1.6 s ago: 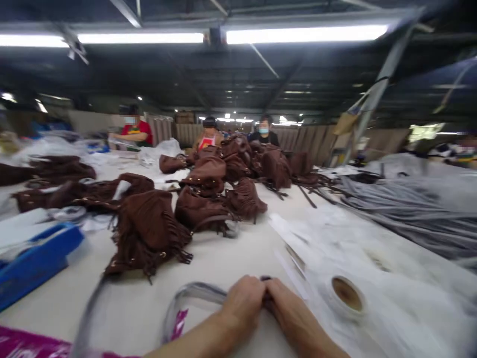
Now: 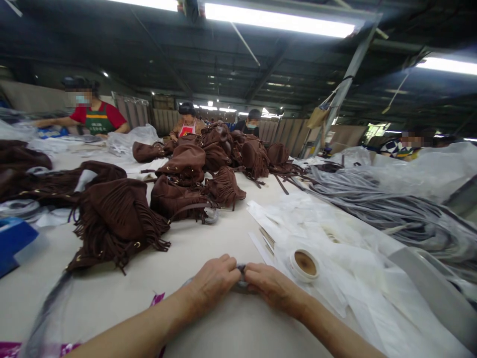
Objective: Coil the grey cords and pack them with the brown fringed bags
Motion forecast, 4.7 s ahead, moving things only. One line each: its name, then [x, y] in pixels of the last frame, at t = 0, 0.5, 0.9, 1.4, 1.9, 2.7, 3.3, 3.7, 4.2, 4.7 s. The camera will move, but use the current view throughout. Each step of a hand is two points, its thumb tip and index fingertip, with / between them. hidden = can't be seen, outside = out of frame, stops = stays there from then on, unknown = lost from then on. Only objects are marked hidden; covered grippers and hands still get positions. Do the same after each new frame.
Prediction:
grey cord: [241, 279] [242, 272] [245, 271] [246, 269] [244, 268] [241, 270] [243, 273] [245, 274] [245, 278] [241, 274]
left hand: [236, 281]/[237, 284] [235, 277]/[237, 279] [236, 275]/[239, 277] [240, 277]/[240, 278] [235, 277]/[239, 280] [234, 275]/[237, 278] [236, 281]/[238, 279] [238, 283]/[242, 283] [242, 290]/[241, 288] [232, 286]/[236, 279]
right hand: [251, 284]/[249, 290] [251, 282]/[247, 286] [251, 280]/[251, 287] [253, 279]/[251, 284] [249, 280]/[248, 282] [249, 283]/[242, 283] [254, 286]/[251, 289] [252, 286]/[249, 289] [251, 290]/[249, 296] [250, 286]/[248, 290]

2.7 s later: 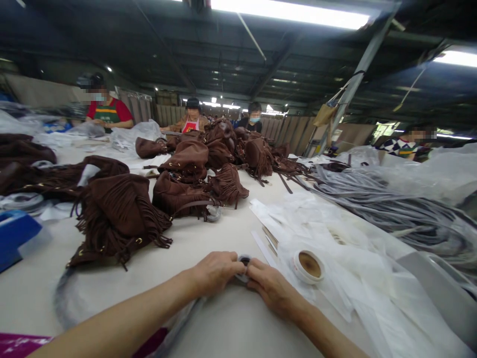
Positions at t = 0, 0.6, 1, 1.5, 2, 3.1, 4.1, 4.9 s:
grey cord: [243, 270] [246, 273] [247, 274] [247, 277] [243, 273] [245, 282] [241, 283] [236, 274]
brown fringed bag: [121, 219] [121, 219] [121, 219] [121, 219] [121, 219] [121, 219] [121, 219] [115, 237]
left hand: [236, 274]/[239, 277] [237, 280]/[240, 278] [239, 282]/[244, 282] [243, 290]/[242, 287] [233, 285]/[238, 278] [234, 296]/[240, 288] [234, 293]/[233, 290] [233, 292]/[234, 291]
right hand: [252, 282]/[244, 283] [256, 286]/[253, 289] [254, 286]/[251, 289] [253, 290]/[252, 296] [252, 286]/[250, 290] unknown

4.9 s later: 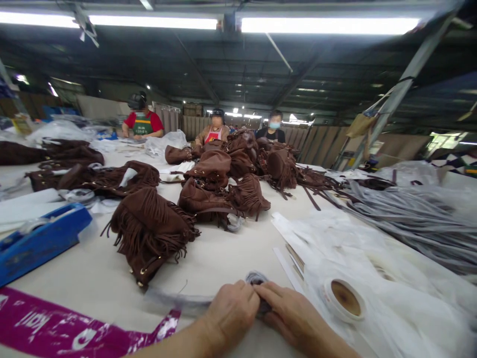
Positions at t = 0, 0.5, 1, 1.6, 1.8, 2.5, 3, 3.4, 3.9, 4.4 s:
grey cord: [258, 290] [254, 289] [245, 285] [241, 287] [240, 293] [239, 293] [238, 288] [216, 245] [215, 241] [219, 240]
brown fringed bag: [151, 235] [153, 237] [154, 240] [159, 243] [159, 245] [163, 250] [164, 248] [156, 241] [149, 241] [161, 235]
left hand: [254, 309]/[255, 308] [247, 304]/[249, 303] [242, 307]/[243, 306] [238, 311]/[237, 307] [233, 306]/[231, 307] [234, 320]/[232, 310] [232, 301]/[231, 303] [211, 262]/[215, 260] [211, 256]/[211, 254] unknown
right hand: [267, 313]/[256, 309] [262, 306]/[258, 311] [255, 310]/[249, 314] [249, 309]/[249, 316] [251, 310]/[249, 315] [244, 316]/[243, 316] [246, 301]/[239, 303] [233, 255]/[231, 267] [208, 254]/[207, 246] [216, 249]/[216, 245]

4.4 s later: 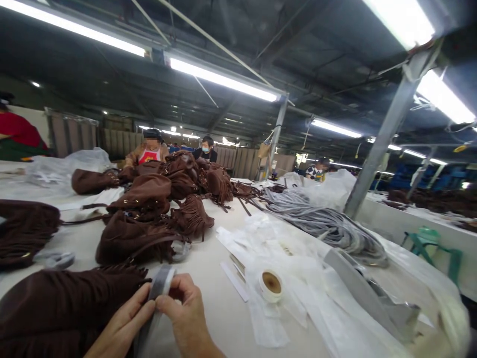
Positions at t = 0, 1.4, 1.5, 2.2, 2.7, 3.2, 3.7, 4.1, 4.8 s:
grey cord: [161, 284] [147, 301] [152, 300] [170, 312] [170, 316] [170, 313] [164, 319] [168, 332] [171, 334]
brown fringed bag: [63, 316] [34, 350] [50, 352] stops
white paper strip with tan backing: hidden [182, 333] [181, 332] [181, 332] [183, 328] [166, 302] [176, 325] [168, 312] [179, 319]
right hand: [158, 297]/[157, 292] [174, 320]/[175, 332] [174, 321]/[175, 332] [167, 318]/[165, 315] [172, 318]/[188, 313] [178, 308]/[183, 307] outside/[186, 314] [184, 321]/[182, 330] [183, 320]/[182, 328]

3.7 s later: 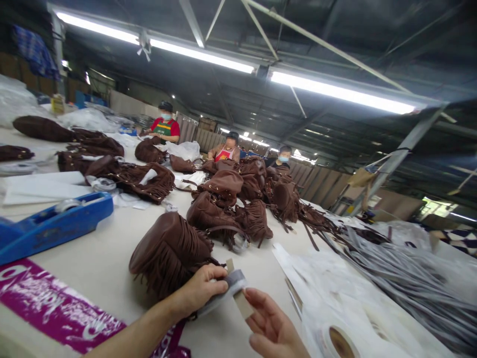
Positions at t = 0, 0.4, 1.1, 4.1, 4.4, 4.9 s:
grey cord: [233, 284] [235, 297] [235, 300] hidden [247, 293] [247, 292]
white paper strip with tan backing: [241, 296] [237, 282] [243, 294] hidden [242, 298] [243, 298]
left hand: [227, 287]/[229, 292] [227, 304]/[230, 308] [239, 307]/[238, 306] unknown
right hand: [250, 334]/[249, 294] [248, 298]/[245, 304] [246, 297]/[243, 302] unknown

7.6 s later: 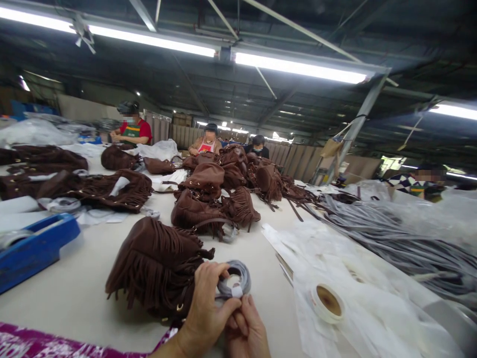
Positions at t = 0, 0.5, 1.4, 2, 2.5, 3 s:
grey cord: [235, 279] [235, 280] [233, 281] [233, 286] [226, 288] [225, 286]
white paper strip with tan backing: [237, 290] [237, 295] [234, 297] [233, 298] stops
left hand: [228, 296]/[229, 271] [228, 302]/[234, 282] [219, 278]/[228, 284] [223, 285]/[232, 290] [214, 291]/[221, 295] [217, 288]/[222, 288]
right hand: [246, 295]/[241, 296] [247, 299]/[243, 286] [242, 298]/[237, 285] [240, 294]/[235, 288] stops

